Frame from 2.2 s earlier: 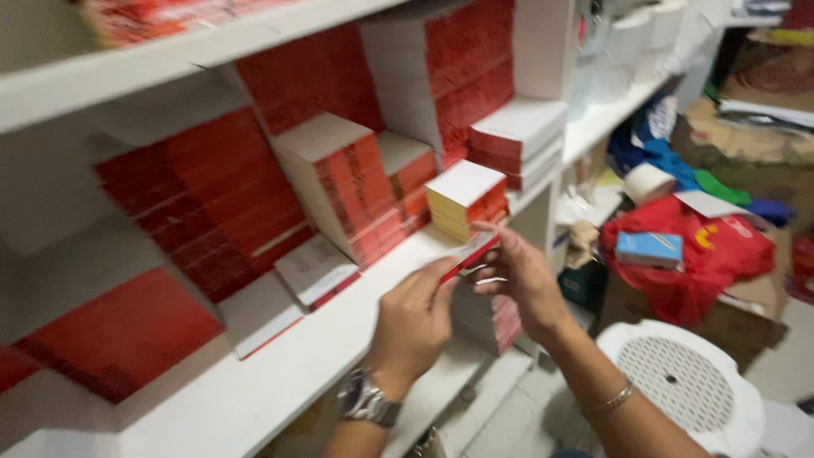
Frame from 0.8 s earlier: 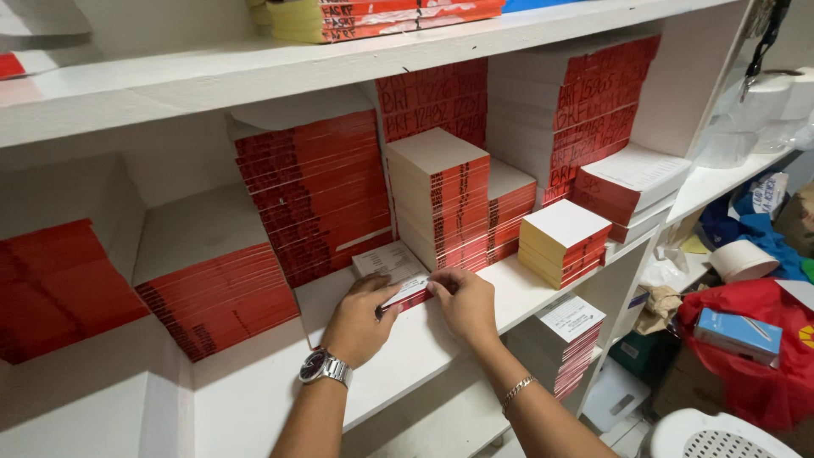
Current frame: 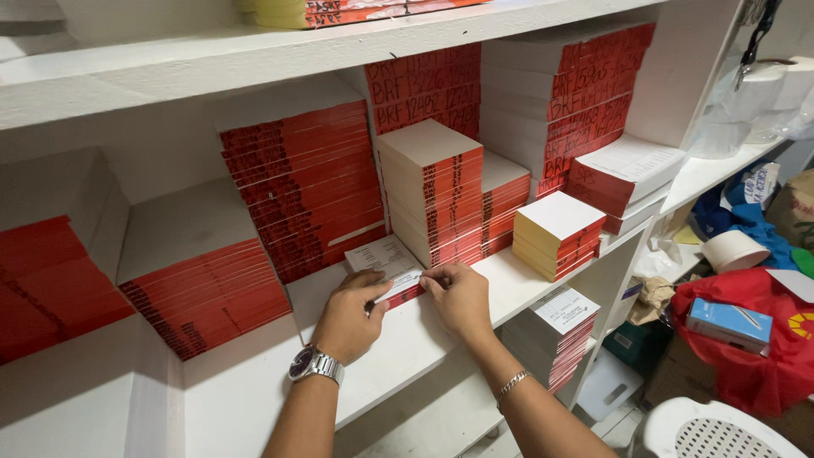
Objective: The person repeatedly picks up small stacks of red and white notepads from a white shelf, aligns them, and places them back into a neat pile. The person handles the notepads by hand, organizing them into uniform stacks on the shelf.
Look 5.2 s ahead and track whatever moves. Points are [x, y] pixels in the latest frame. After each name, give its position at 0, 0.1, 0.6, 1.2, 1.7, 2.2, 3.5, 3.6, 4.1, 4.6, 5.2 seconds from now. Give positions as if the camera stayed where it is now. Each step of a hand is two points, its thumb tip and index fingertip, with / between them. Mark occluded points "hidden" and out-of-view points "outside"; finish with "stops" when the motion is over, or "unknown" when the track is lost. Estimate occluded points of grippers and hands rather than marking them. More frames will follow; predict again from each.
red-spined notepad with printed white top: [565, 309] [565, 309] [565, 309] [565, 309] [565, 309] [558, 308] outside outside outside outside [520, 337]
left hand: [386, 303]/[394, 281] [387, 308]/[394, 280] [375, 307]/[393, 277] [419, 298]/[423, 268] [574, 351]/[565, 308] [559, 339]/[548, 310] outside outside outside outside [512, 405]/[548, 380]
right hand: [426, 281]/[426, 274] [426, 282]/[426, 274] [426, 283]/[424, 276] [524, 319]/[525, 311] [646, 388]/[660, 358] [677, 418]/[685, 390] outside outside outside outside [569, 366]/[557, 315]

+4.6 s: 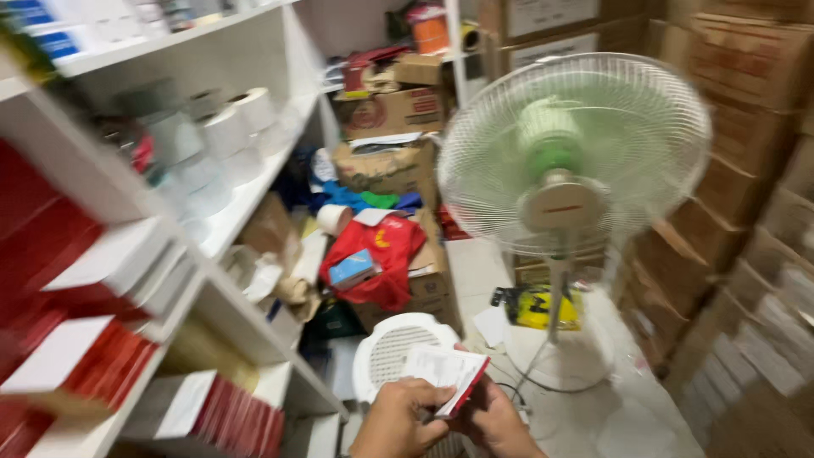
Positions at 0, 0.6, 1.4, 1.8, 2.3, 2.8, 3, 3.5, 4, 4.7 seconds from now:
red-spined notepad with printed white top: [445, 377] outside outside outside outside outside outside outside outside outside
left hand: [446, 422]/[459, 394] outside outside outside outside outside outside outside outside outside
right hand: [452, 403]/[459, 351] outside outside outside outside outside outside outside outside outside

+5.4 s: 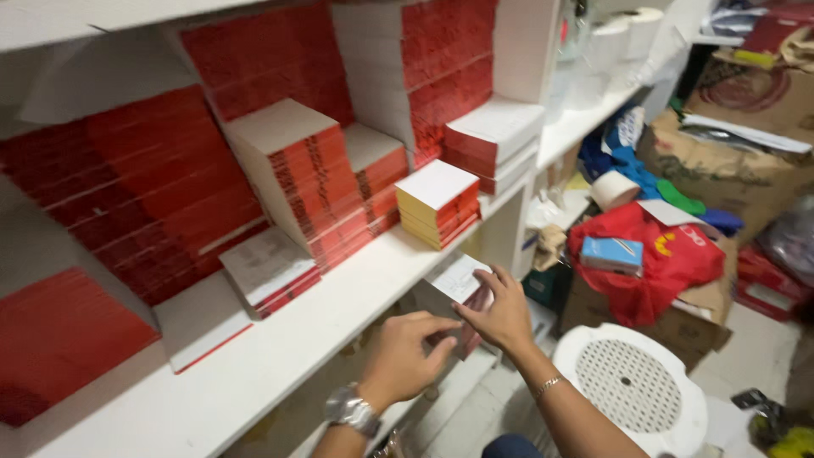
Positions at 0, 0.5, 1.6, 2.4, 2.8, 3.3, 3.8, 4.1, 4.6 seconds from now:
red-spined notepad with printed white top: [460, 279] [497, 313] [258, 247] [255, 255] [257, 257] [269, 261] stops
red-spined notepad with printed white top: hidden [460, 275] [460, 275] [460, 275] [460, 275] [460, 275] [460, 279] [470, 291] [492, 313]
left hand: [453, 341]/[461, 327] [472, 316]/[472, 309] [238, 254]/[207, 251] [262, 301]/[264, 280] [263, 302]/[265, 283] [273, 282]/[275, 266] [458, 333]/[455, 326] [447, 306]/[435, 308] [474, 324]/[466, 305]
right hand: [456, 306]/[475, 274] [498, 356]/[549, 299] [296, 259]/[289, 252] [306, 272]/[300, 267] [307, 271]/[301, 265] [461, 285]/[477, 255] [455, 306]/[480, 267] [471, 328]/[515, 273] [473, 361]/[546, 305]

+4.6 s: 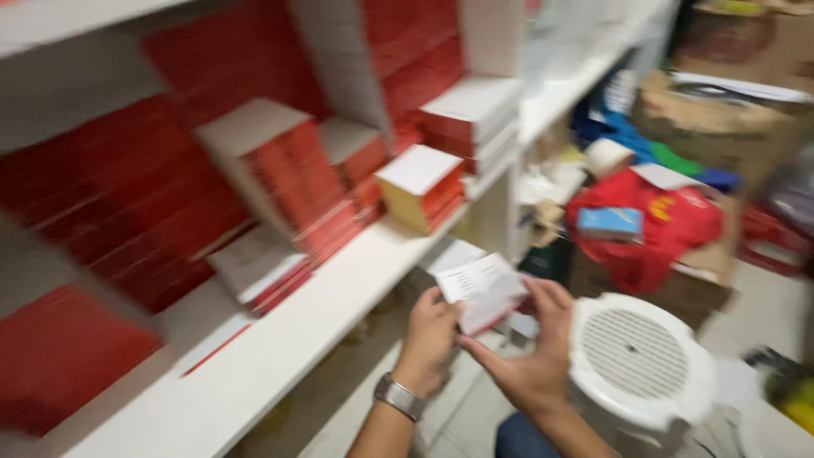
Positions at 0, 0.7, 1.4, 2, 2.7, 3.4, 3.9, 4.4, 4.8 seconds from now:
red-spined notepad with printed white top: [481, 291] [237, 261] [241, 252] [245, 253] [250, 255] [250, 255] [250, 255] [250, 255] hidden
red-spined notepad with printed white top: [452, 257] [452, 257] [452, 257] [452, 257] [452, 257] [449, 262] [470, 286] [411, 262] [237, 251]
left hand: [465, 304]/[457, 286] [219, 281]/[198, 271] [239, 291]/[234, 283] [243, 297]/[240, 288] [241, 299]/[231, 277] [442, 333]/[444, 318] [449, 302]/[434, 296] [384, 289]/[343, 243] [210, 283]/[190, 271]
right hand: [462, 340]/[529, 278] [277, 270]/[273, 259] [287, 261]/[285, 251] [286, 264]/[287, 250] [413, 260]/[414, 232] [450, 291]/[470, 244] [456, 310]/[501, 254] [402, 351]/[465, 273] [274, 272]/[268, 255]

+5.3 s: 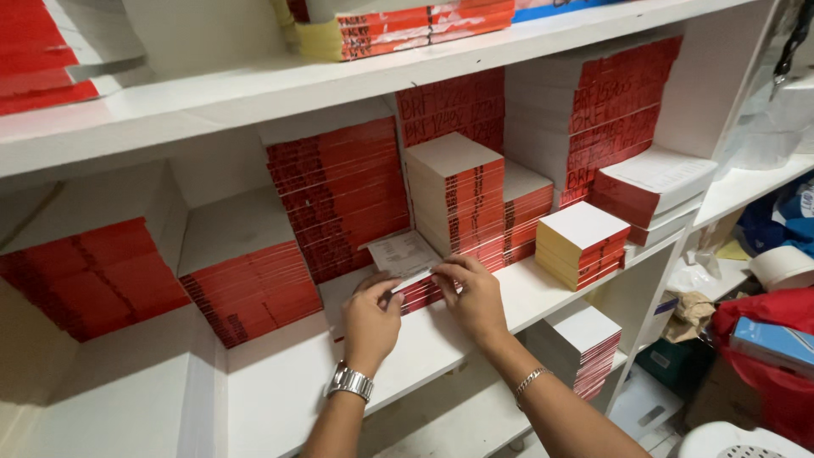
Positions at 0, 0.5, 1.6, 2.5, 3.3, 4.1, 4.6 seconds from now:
red-spined notepad with blank white top: [582, 326] [582, 326] [582, 326] [589, 330] [612, 322] [402, 257] [402, 255]
left hand: [401, 295]/[400, 278] [398, 296]/[396, 280] [426, 290]/[431, 275] [572, 379]/[561, 363] [579, 326]/[571, 312] [390, 270]/[374, 267] [391, 290]/[387, 274]
right hand: [434, 276]/[433, 268] [441, 278]/[438, 270] [591, 354]/[636, 309] [582, 358]/[629, 334] [600, 393]/[697, 346] [432, 275]/[433, 267] [440, 273]/[438, 266]

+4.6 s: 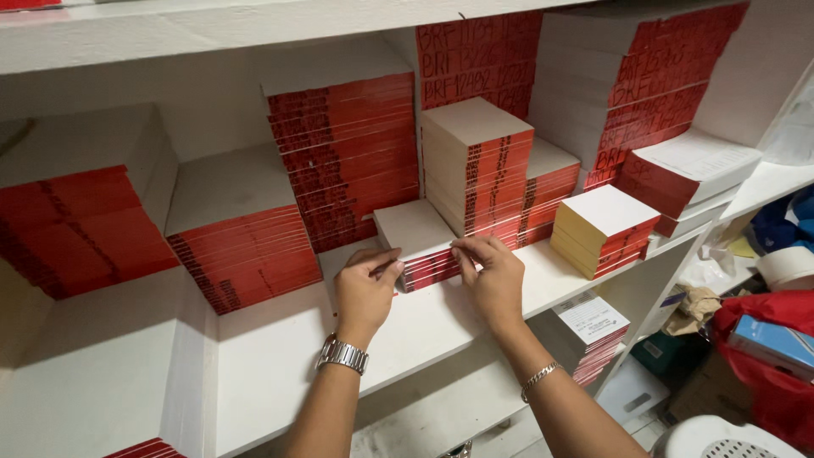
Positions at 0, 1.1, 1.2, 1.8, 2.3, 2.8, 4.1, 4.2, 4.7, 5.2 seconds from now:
red-spined notepad with printed white top: [591, 318] [591, 318] [591, 318] [591, 318] [591, 318] [591, 318] [606, 323] [628, 334] [663, 359] [460, 251]
left hand: [401, 266]/[398, 248] [406, 281]/[395, 262] [405, 280]/[395, 262] [404, 280]/[396, 261] [396, 269]/[393, 258] [399, 273]/[393, 255] [595, 386]/[593, 370] [586, 364]/[570, 357] [622, 369]/[618, 354] [426, 261]/[414, 251]
right hand: [455, 252]/[453, 244] [463, 260]/[465, 246] [461, 264]/[464, 248] [463, 264]/[465, 250] [461, 261]/[464, 251] [463, 258]/[464, 247] [594, 355]/[651, 315] [610, 361]/[681, 327] [635, 411]/[715, 383] [500, 300]/[514, 274]

